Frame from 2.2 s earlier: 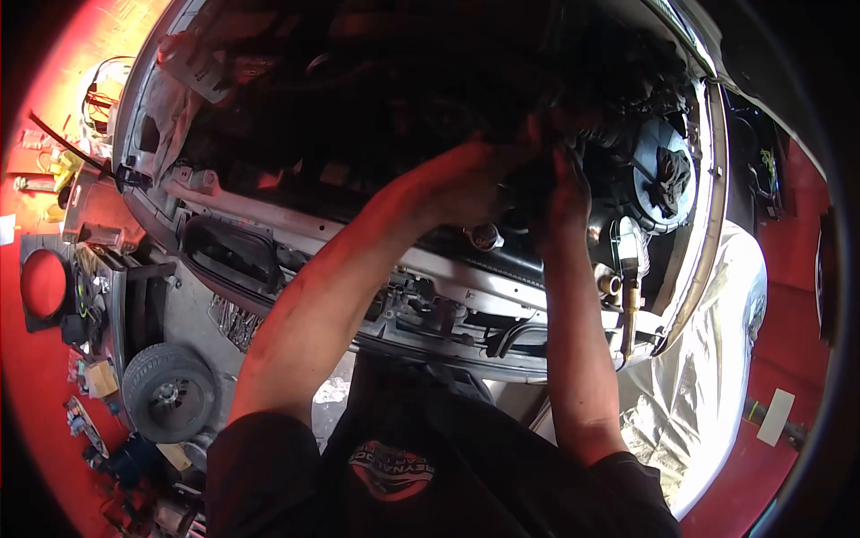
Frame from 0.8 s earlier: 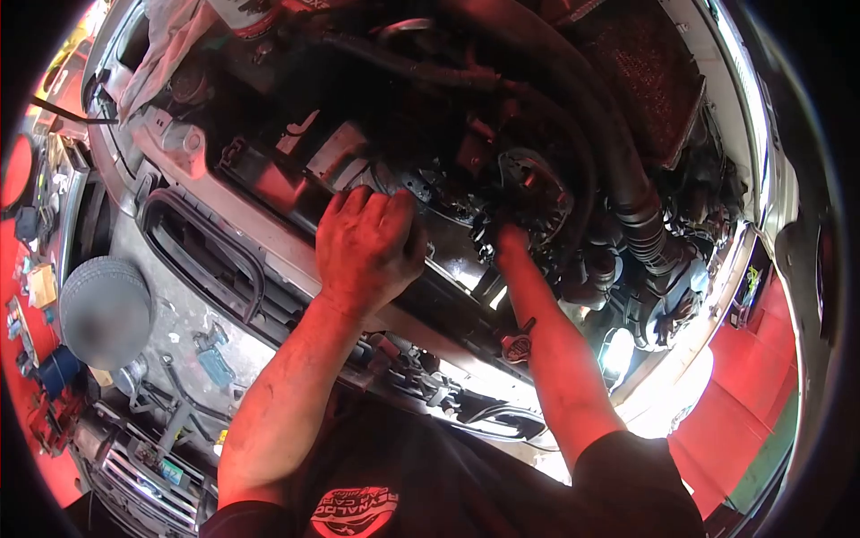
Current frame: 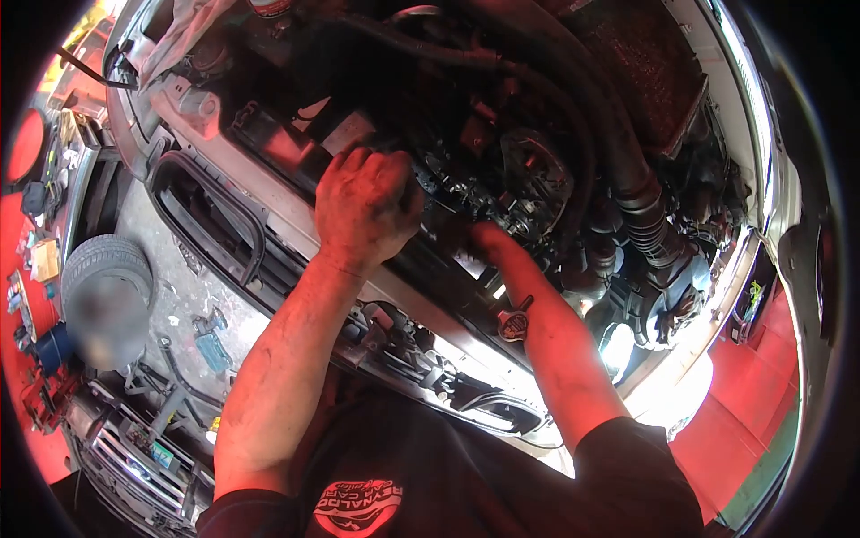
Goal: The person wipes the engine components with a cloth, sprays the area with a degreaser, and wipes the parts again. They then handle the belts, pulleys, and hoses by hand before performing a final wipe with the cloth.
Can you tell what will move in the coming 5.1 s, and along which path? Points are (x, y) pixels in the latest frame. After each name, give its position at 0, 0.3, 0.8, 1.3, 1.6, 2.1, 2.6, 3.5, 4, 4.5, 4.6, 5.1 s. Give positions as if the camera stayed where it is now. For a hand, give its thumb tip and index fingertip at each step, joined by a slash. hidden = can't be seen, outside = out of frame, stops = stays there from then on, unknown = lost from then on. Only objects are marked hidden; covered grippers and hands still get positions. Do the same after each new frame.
dirty grey wiping cloth: (461, 239) (484, 224) (480, 227) (502, 211) (506, 220) (497, 189) (493, 187) (525, 217) (496, 162) (497, 145) stops
left hand: (407, 182)/(403, 169) (405, 189)/(404, 165) (403, 184)/(405, 158) (410, 185)/(403, 171) (412, 185)/(402, 172) (415, 192)/(401, 179) (414, 187)/(398, 176) (451, 197)/(437, 176) (503, 168)/(500, 163) (513, 163)/(516, 138) (522, 161)/(516, 134) (513, 166)/(510, 151)
right hand: (456, 225)/(450, 226) (488, 209)/(483, 205) (472, 222)/(479, 223) (494, 200)/(492, 207) (494, 197)/(497, 204) (491, 176)/(481, 174) (495, 171)/(492, 163) (548, 244)/(541, 224) (556, 317)/(563, 297) (557, 331)/(554, 319) stops

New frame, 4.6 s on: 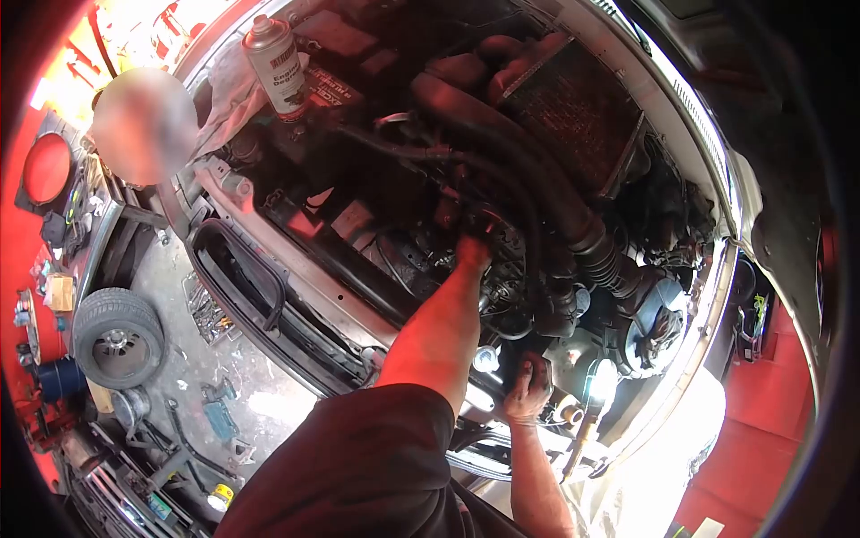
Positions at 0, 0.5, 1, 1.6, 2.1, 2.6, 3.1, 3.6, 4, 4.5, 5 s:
dirty grey wiping cloth: (474, 223) (472, 221) (506, 278) (519, 346) (465, 256) (455, 224) (454, 222) (456, 225) (464, 261) (476, 243) (481, 243)
left hand: (494, 232)/(486, 209) (487, 237)/(483, 225) (499, 282)/(497, 277) (501, 327)/(511, 312) (387, 235)/(378, 214) (383, 239)/(373, 210) (383, 242)/(377, 210) (385, 243)/(378, 210) (386, 240)/(375, 211) (383, 244)/(374, 231) (381, 241)/(373, 229)
right hand: (530, 363)/(528, 356) (530, 368)/(528, 360) (530, 367)/(536, 354) (552, 355)/(556, 334) (472, 225)/(460, 224) (455, 213)/(447, 213) (449, 214)/(444, 213) (449, 222)/(447, 218) (467, 271)/(463, 263) (474, 253)/(465, 244) (469, 250)/(462, 243)

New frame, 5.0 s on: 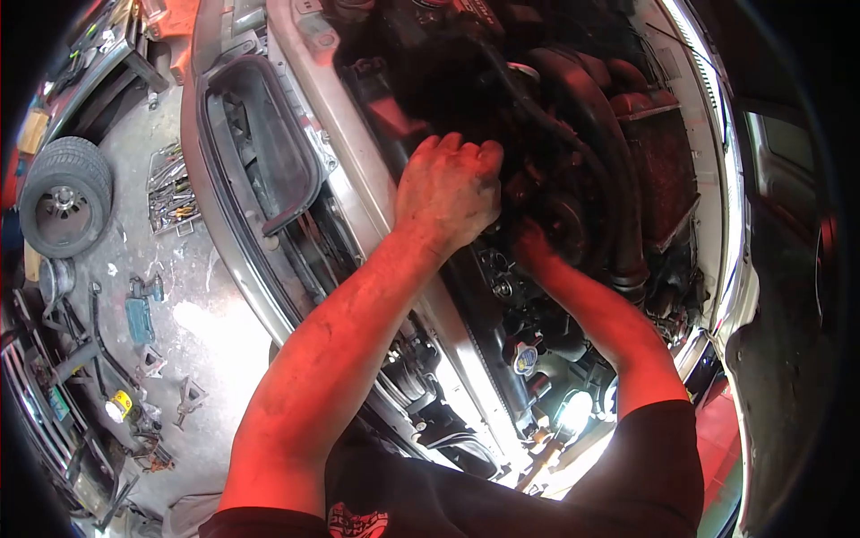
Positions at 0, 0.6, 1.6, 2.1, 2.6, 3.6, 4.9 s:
dirty grey wiping cloth: (515, 234) (523, 291) (505, 233) hidden hidden (585, 335) (514, 182)
left hand: (487, 184)/(481, 166) (481, 181)/(479, 168) (486, 185)/(480, 171) (485, 179)/(481, 164) (482, 182)/(480, 168) (493, 182)/(491, 164) (535, 208)/(527, 172)
right hand: (500, 236)/(495, 226) (519, 296)/(518, 285) (496, 244)/(495, 239) (486, 241)/(483, 233) (500, 248)/(493, 238) (572, 352)/(581, 344) (545, 379)/(555, 372)

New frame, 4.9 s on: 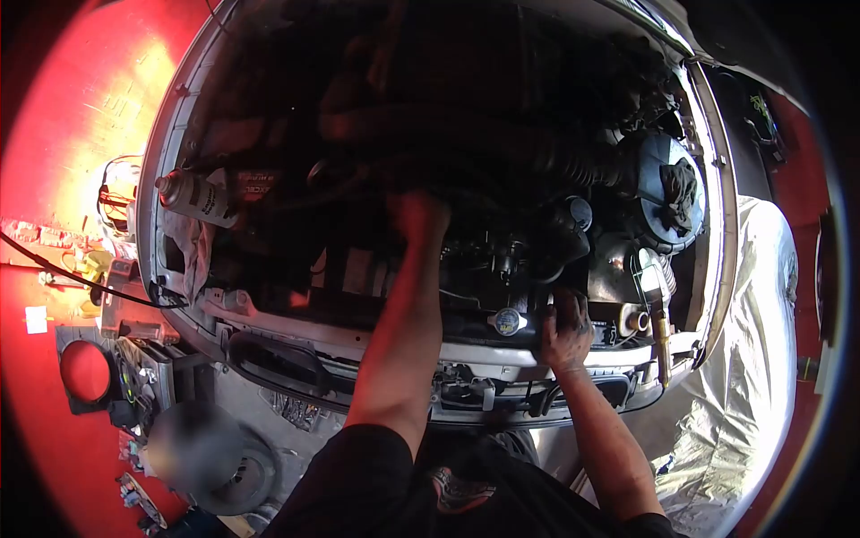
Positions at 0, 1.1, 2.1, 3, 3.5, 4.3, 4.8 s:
dirty grey wiping cloth: (410, 206) (382, 195) (360, 226) (588, 288) (468, 227) (466, 215) (466, 215)
left hand: (441, 199)/(410, 188) (384, 180)/(380, 168) (361, 237)/(340, 200) (394, 326)/(387, 304) (358, 277)/(347, 275) stops
right hand: (551, 308)/(559, 292) (550, 309)/(558, 292) (553, 310)/(565, 291) (590, 298)/(579, 279) (467, 238)/(450, 233) (483, 237)/(468, 233) (472, 238)/(459, 233)

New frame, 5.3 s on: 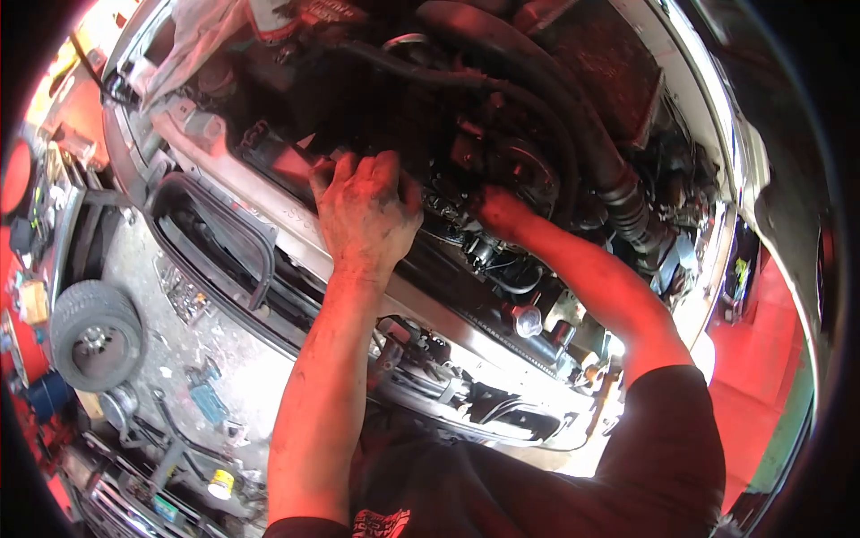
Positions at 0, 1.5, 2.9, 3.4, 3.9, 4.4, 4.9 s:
dirty grey wiping cloth: (473, 204) (586, 441) hidden hidden (424, 253) (422, 231) (406, 238)
left hand: (401, 178)/(392, 175) (595, 424)/(593, 424) unknown
right hand: (484, 216)/(471, 204) (618, 446)/(614, 436) unknown

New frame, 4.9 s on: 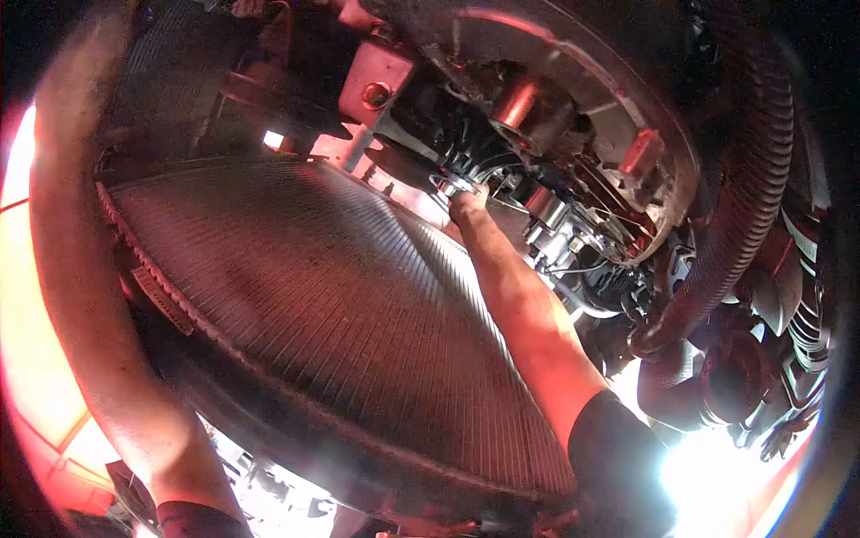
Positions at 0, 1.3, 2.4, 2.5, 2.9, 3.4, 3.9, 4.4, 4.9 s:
dirty grey wiping cloth: (461, 203) (458, 196) (464, 192) (463, 192) (439, 189) (496, 289) (600, 428) (498, 345) (367, 239)
right hand: (445, 187)/(450, 188) (455, 167)/(457, 174) (447, 181)/(463, 184) (444, 173)/(457, 179) (454, 197)/(457, 192) (484, 299)/(486, 282) (601, 453)/(638, 408) unknown

